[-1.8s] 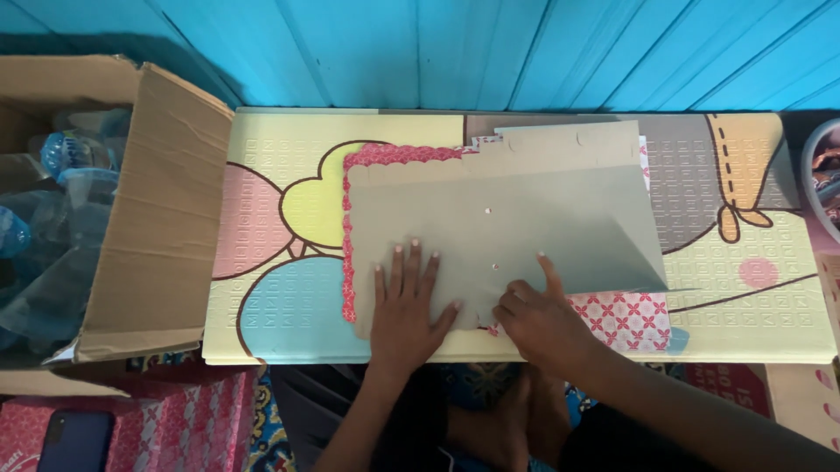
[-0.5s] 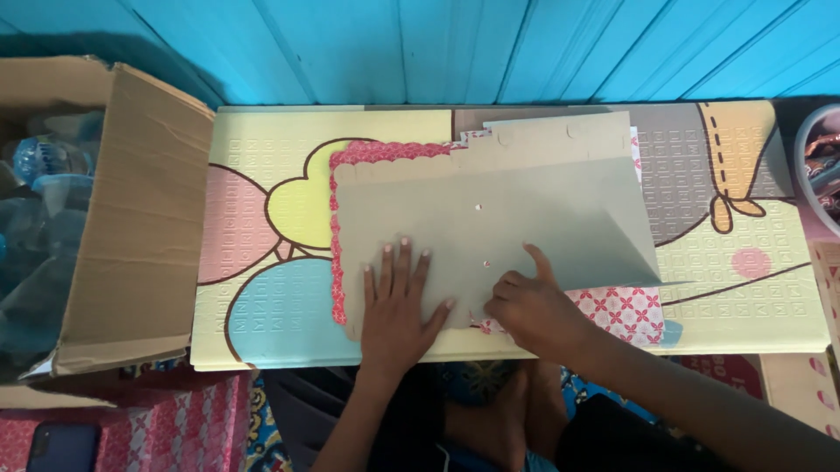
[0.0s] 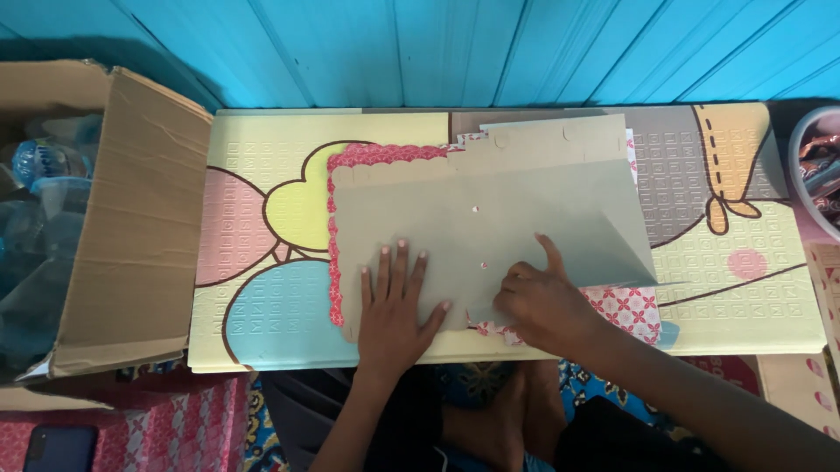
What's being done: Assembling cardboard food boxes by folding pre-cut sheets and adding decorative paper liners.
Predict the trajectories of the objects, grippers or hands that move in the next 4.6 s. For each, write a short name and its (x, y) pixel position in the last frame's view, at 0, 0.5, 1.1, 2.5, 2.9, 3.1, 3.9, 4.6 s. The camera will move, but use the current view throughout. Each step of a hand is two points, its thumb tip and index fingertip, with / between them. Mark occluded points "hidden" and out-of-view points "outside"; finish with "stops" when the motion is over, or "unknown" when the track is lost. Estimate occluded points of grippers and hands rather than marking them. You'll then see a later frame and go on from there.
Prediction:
pre-cut cardboard box sheet: (488, 232) (490, 235) (491, 232) (489, 234) (489, 232) (490, 232) (490, 234) (506, 222)
left hand: (448, 302)/(423, 253) (448, 302)/(423, 253) (448, 304)/(424, 253) (448, 303)/(423, 254) (447, 302)/(422, 252) (446, 305)/(425, 259) (471, 308)/(467, 305) (498, 303)/(495, 295)
right hand: (515, 317)/(506, 308) (512, 319)/(503, 312) (494, 316)/(489, 315) (510, 321)/(502, 312) (510, 323)/(503, 310) (510, 324)/(498, 306) (498, 299)/(500, 296) (539, 288)/(534, 280)

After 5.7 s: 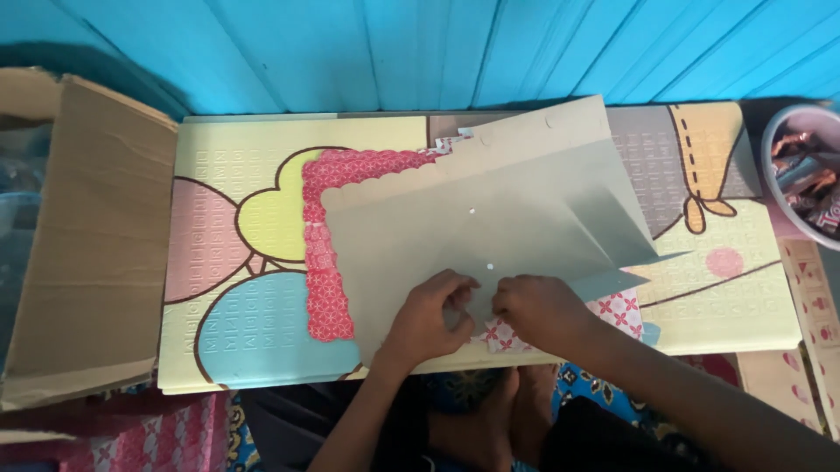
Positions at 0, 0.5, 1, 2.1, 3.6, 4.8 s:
left hand: (469, 320)/(477, 287) (474, 317)/(478, 283) (474, 314)/(481, 285) (474, 315)/(481, 287) (469, 311)/(477, 290) (480, 296)/(480, 286)
right hand: (504, 314)/(503, 314) (505, 309)/(506, 305) (515, 295)/(516, 288) (505, 304)/(510, 290) (511, 307)/(512, 281) (503, 373)/(511, 318)

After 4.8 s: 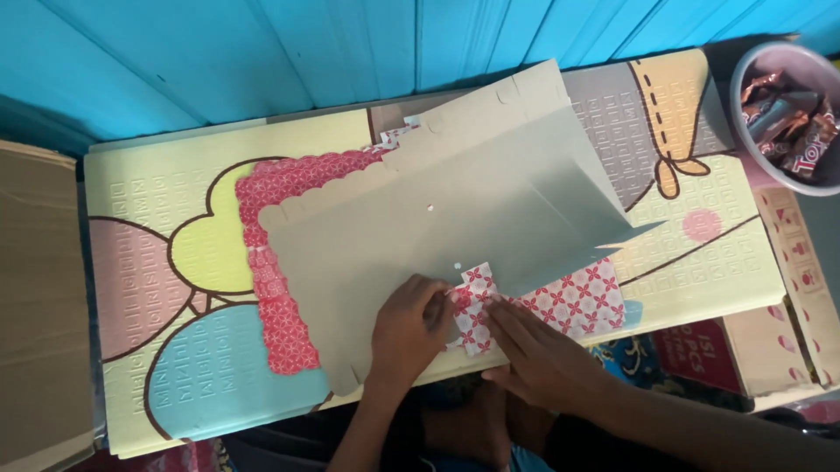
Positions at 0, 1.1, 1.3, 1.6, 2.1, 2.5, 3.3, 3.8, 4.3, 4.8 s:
left hand: (450, 303)/(448, 292) (447, 299)/(446, 292) (447, 299)/(445, 291) (446, 300)/(445, 291) (446, 302)/(446, 293) (446, 303)/(447, 294) (447, 302)/(447, 290) (449, 303)/(446, 292) (438, 302)/(429, 267) (439, 287)/(424, 245)
right hand: (486, 377)/(489, 318) (471, 354)/(478, 310) (470, 357)/(475, 309) (464, 358)/(467, 313) (459, 360)/(458, 318) (458, 361)/(458, 317) (473, 358)/(475, 314) (477, 359)/(478, 310) (485, 326)/(464, 287) (491, 302)/(483, 293)

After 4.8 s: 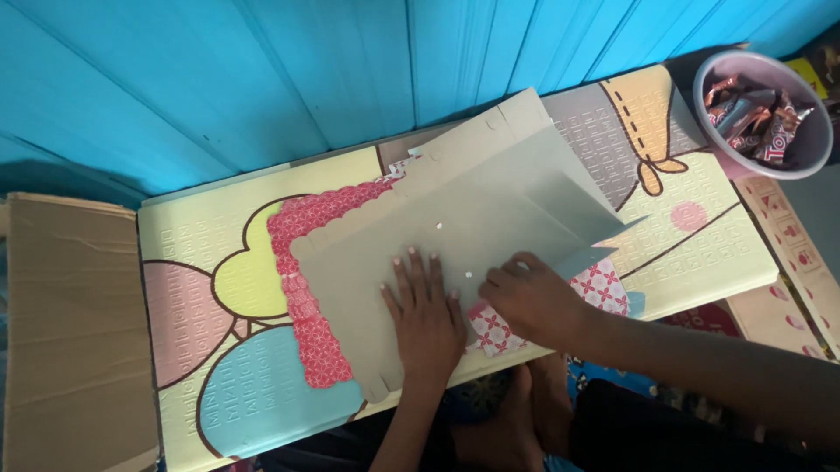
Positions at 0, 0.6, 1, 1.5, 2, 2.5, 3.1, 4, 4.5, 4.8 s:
left hand: (452, 293)/(434, 256) (454, 294)/(434, 256) (453, 295)/(434, 257) (452, 295)/(433, 257) (451, 295)/(433, 258) (452, 295)/(433, 258) (453, 296)/(434, 259) (479, 308)/(438, 258) stops
right hand: (501, 303)/(493, 295) (504, 314)/(493, 301) (502, 315)/(490, 300) (492, 298)/(483, 289) (483, 294)/(481, 291) (498, 308)/(492, 304) (491, 308)/(491, 302) (496, 282)/(492, 280) (498, 278)/(494, 280) (488, 290)/(487, 279)

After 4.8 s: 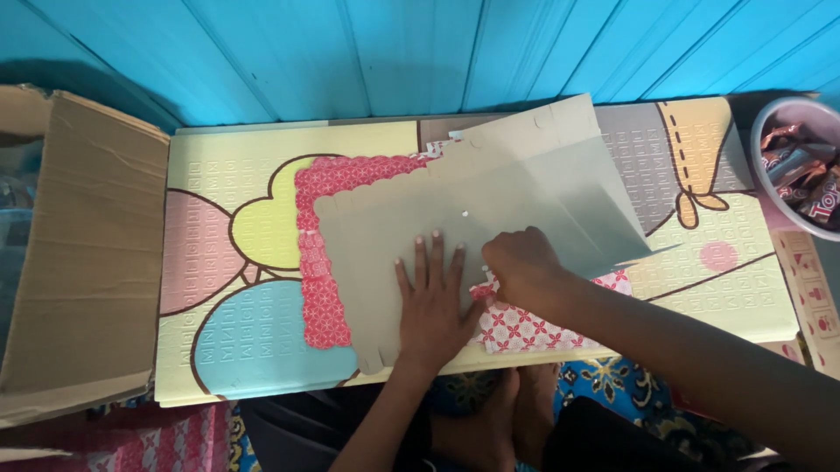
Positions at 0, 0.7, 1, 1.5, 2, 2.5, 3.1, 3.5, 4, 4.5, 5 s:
pre-cut cardboard box sheet: (482, 235) (484, 236) (483, 235) (485, 236) (486, 237) (486, 237) (492, 236) (489, 232) (484, 247) (449, 320) (431, 311)
left hand: (490, 302)/(461, 249) (489, 301)/(462, 251) (495, 308)/(461, 250) (491, 301)/(462, 250) (482, 298)/(464, 251) (484, 296)/(465, 260) (492, 336)/(490, 323) (512, 330)/(508, 291) (518, 317)/(520, 314) (546, 414)/(523, 349) (424, 359)/(420, 325)
right hand: (503, 289)/(504, 279) (504, 295)/(509, 271) (512, 287)/(514, 264) (504, 298)/(497, 267) (500, 312)/(500, 273) (497, 326)/(515, 296) (538, 384)/(538, 373) (649, 280)/(649, 239) (648, 264)/(644, 264) (587, 234)/(575, 226) (516, 343)/(547, 324)

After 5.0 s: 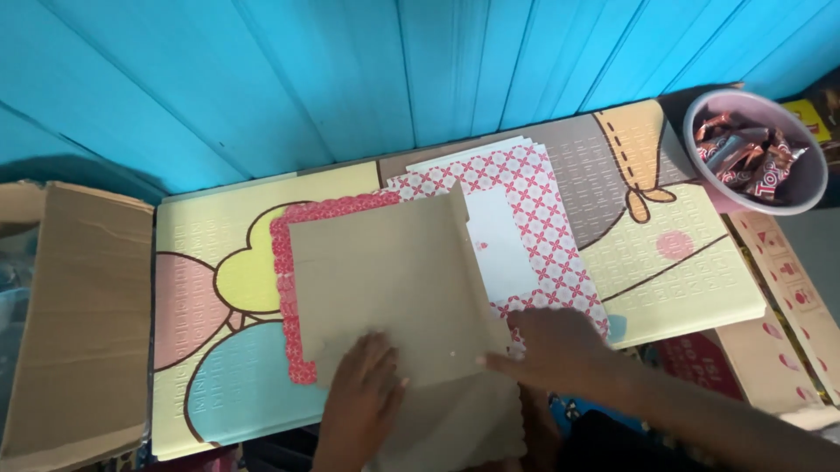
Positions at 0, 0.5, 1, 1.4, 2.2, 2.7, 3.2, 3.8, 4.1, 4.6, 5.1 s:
pre-cut cardboard box sheet: (407, 338) (435, 325) (495, 289) (500, 288) (487, 286) stops
left hand: (406, 386)/(398, 353) (429, 399)/(425, 360) (513, 369)/(512, 326) (497, 266)/(500, 234) (477, 262)/(486, 239) (484, 258)/(487, 244) stops
right hand: (490, 358)/(521, 336) (516, 288)/(513, 271) (515, 226)/(506, 195) (508, 228)/(507, 200) (506, 243)/(493, 219) (504, 243)/(492, 216) (504, 242)/(500, 214) (502, 245)/(505, 221) (504, 246)/(516, 214) (504, 245)/(505, 211) (503, 244)/(501, 215)

